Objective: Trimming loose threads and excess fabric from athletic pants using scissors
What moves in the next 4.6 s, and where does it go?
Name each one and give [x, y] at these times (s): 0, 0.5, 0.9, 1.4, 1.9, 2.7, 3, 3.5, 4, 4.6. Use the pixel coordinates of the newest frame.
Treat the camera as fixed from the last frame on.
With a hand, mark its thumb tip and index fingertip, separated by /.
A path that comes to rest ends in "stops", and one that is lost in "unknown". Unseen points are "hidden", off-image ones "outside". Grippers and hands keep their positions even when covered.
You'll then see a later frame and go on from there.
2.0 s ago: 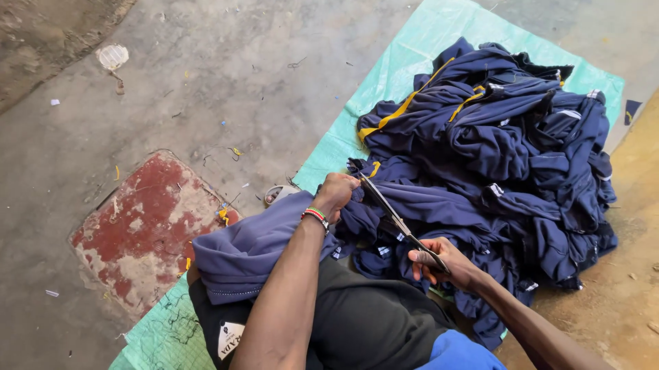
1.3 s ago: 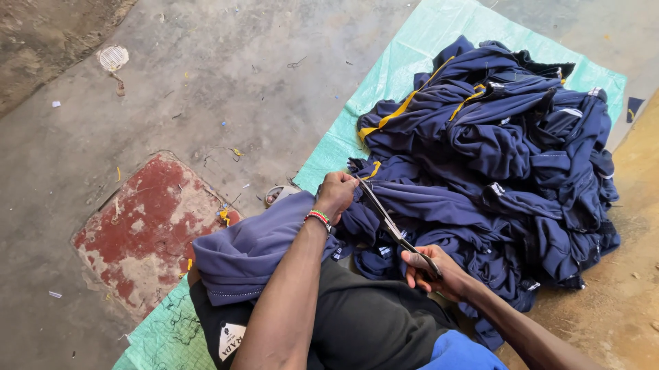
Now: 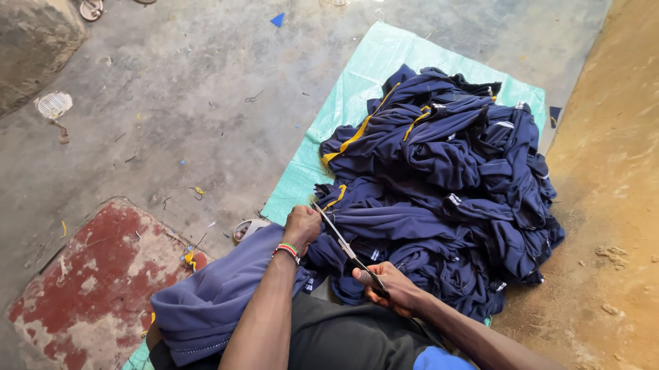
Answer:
large metal scissors: [347, 249] [344, 241] [351, 214] [366, 215] [324, 166] [316, 159] [313, 154] [312, 147] [313, 146] [332, 152]
navy athletic pants: [232, 288] [240, 280] [238, 283] [231, 286] [227, 289] [237, 291] [227, 294] [228, 291] [225, 292] [203, 314]
left hand: [317, 216]/[317, 225] [320, 213]/[327, 215] [311, 202]/[316, 204] [310, 200]/[311, 196] [320, 211]/[313, 194] [291, 205]/[295, 203] [246, 194]/[249, 195] [285, 213]/[289, 194] [285, 199]/[283, 197] [191, 196]/[187, 196]
right hand: [357, 270]/[367, 287] [349, 260]/[364, 278] [347, 248]/[368, 254] [376, 256]/[400, 247] [319, 215]/[333, 208] [316, 202]/[326, 202] [314, 200]/[326, 196] [312, 194]/[327, 191] [310, 191]/[326, 189] [331, 193]/[342, 191]

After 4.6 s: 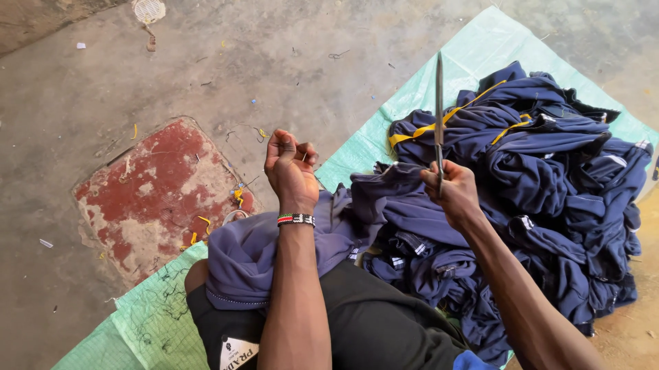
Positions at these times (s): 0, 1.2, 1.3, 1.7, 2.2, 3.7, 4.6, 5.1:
large metal scissors: [439, 129] [462, 223] [455, 225] [445, 213] [446, 213] [398, 179] [407, 100] [382, 120]
navy athletic pants: [270, 252] [297, 235] [297, 237] [300, 239] [297, 241] [296, 234] [291, 236] [283, 238]
left hand: [287, 134]/[283, 132] [405, 197]/[408, 202] [401, 192]/[404, 197] [399, 188]/[403, 194] [396, 185]/[400, 192] [354, 149]/[311, 126] [368, 188]/[375, 161] [367, 169]/[369, 154]
right hand: [421, 173]/[435, 174] [486, 264]/[489, 253] [484, 267]/[489, 255] [465, 253]/[480, 248] [469, 255]/[484, 248] [397, 207]/[400, 214] [371, 146]/[396, 154] [374, 172]/[388, 167]

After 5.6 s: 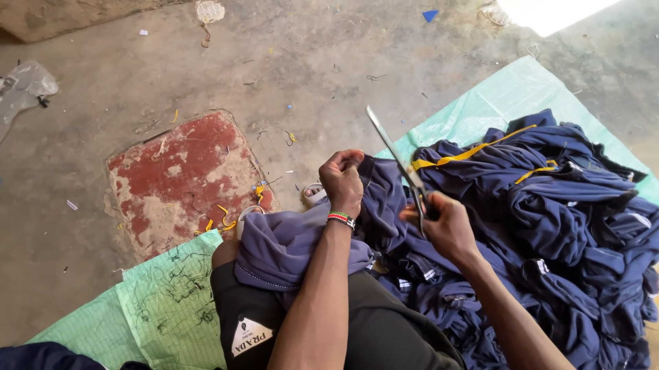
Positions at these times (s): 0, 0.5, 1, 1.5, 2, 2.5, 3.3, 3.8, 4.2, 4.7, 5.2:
large metal scissors: [410, 175] [395, 208] [381, 201] [369, 199] [325, 211] [393, 230] [264, 275] [341, 250] [396, 219] [456, 227] [441, 265]
navy athletic pants: [307, 238] [304, 238] [302, 238] [285, 241] [317, 260] [264, 299] [259, 306] [271, 307] [315, 262] outside outside
left hand: [359, 156]/[362, 153] [338, 151]/[344, 151] [339, 153]/[346, 155] [299, 126]/[268, 113] [327, 228]/[301, 227] [224, 292]/[236, 276] [167, 365]/outside [199, 285]/[198, 262] [242, 210]/[240, 191] [370, 360]/[308, 319] outside/[420, 365]
right hand: [395, 218]/[412, 216] [412, 230]/[416, 252] [396, 216]/[404, 243] [350, 264]/[375, 250] [328, 284]/[347, 269] [349, 326]/[382, 287] [307, 321]/[308, 310] [342, 336]/[385, 316] [384, 296]/[414, 276] [436, 314]/[441, 306] outside/[448, 353]

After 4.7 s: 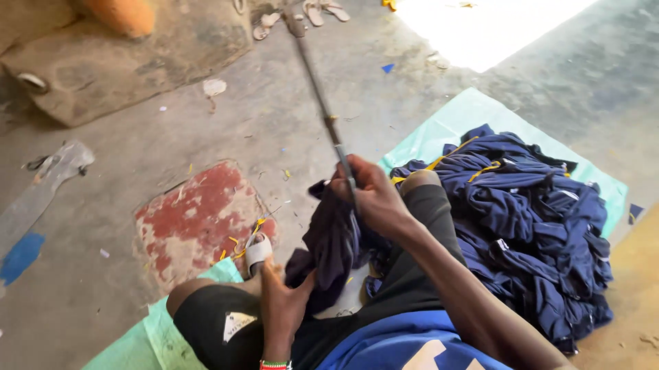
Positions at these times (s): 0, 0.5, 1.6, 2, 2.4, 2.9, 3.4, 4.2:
large metal scissors: [331, 125] [304, 123] [291, 154] [302, 190] [277, 159] [294, 152] [300, 147] [296, 204]
navy athletic pants: [332, 242] [338, 241] [305, 247] [290, 243] [298, 261] [320, 246] [318, 243] [271, 251]
left hand: [319, 273]/[272, 258] [323, 221]/[315, 202] [290, 221]/[290, 210] [263, 219]/[263, 216] [296, 227]/[297, 222] [308, 224]/[315, 220] [301, 219]/[304, 213] [242, 226]/[244, 228]
right hand: [334, 188]/[338, 185] [317, 199]/[329, 189] [295, 213]/[305, 205] [316, 234]/[332, 222] [293, 226]/[301, 209] [302, 214]/[315, 207] [302, 209]/[317, 201] [319, 262]/[341, 231]

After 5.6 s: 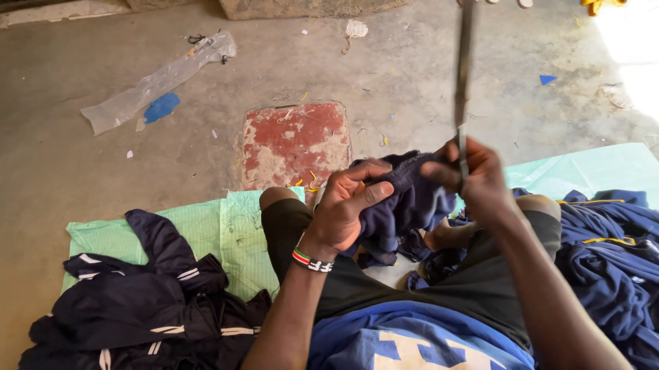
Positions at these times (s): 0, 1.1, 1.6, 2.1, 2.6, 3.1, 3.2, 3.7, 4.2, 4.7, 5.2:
large metal scissors: [461, 98] [410, 166] [430, 118] [424, 115] [414, 167] [406, 199] [404, 196] [417, 178] [434, 129] [623, 103] [493, 102]
navy athletic pants: [402, 200] [368, 208] [377, 227] [393, 220] [380, 222] [369, 227] [369, 226] [371, 219] [395, 206] [463, 201] [391, 209]
left hand: [389, 187]/[392, 178] [345, 162]/[345, 158] [392, 200]/[403, 194] [392, 192]/[399, 184] [380, 185]/[378, 180] [369, 184]/[364, 181] [371, 186]/[364, 181] [372, 185]/[370, 183] [372, 186]/[338, 172] [376, 212]/[382, 207] [318, 223]/[312, 250]
right hand: [421, 173]/[450, 162] [407, 216]/[433, 212] [408, 192]/[435, 180] [398, 177]/[419, 173] [406, 214]/[438, 203] [406, 254]/[441, 227] [403, 251]/[437, 225] [405, 214]/[420, 214] [419, 191]/[435, 190] [574, 148]/[585, 154] [479, 165]/[485, 157]

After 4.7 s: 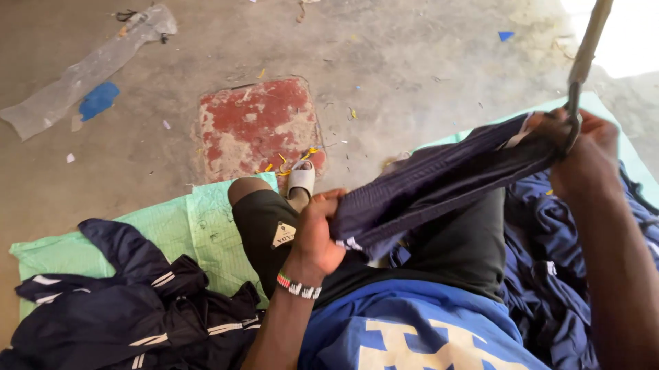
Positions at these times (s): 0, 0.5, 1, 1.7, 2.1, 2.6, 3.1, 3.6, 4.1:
large metal scissors: [580, 72] [454, 76] [335, 133] [339, 128] [339, 133] [370, 162] [370, 164] [378, 168] [362, 174]
navy athletic pants: [432, 185] [360, 199] [327, 223] [330, 217] stops
left hand: [345, 206]/[351, 200] [284, 222]/[281, 253] [308, 200]/[298, 185] [301, 197]/[303, 195] [306, 196]/[309, 200] [297, 190]/[301, 188] [297, 193]/[301, 191] stops
right hand: [534, 121]/[545, 126] [444, 144]/[449, 135] [337, 172]/[349, 173] [336, 169]/[350, 170] [339, 172]/[353, 173] [409, 193]/[422, 165] [419, 173]/[421, 155] [433, 175]/[426, 153] [408, 192]/[413, 166]

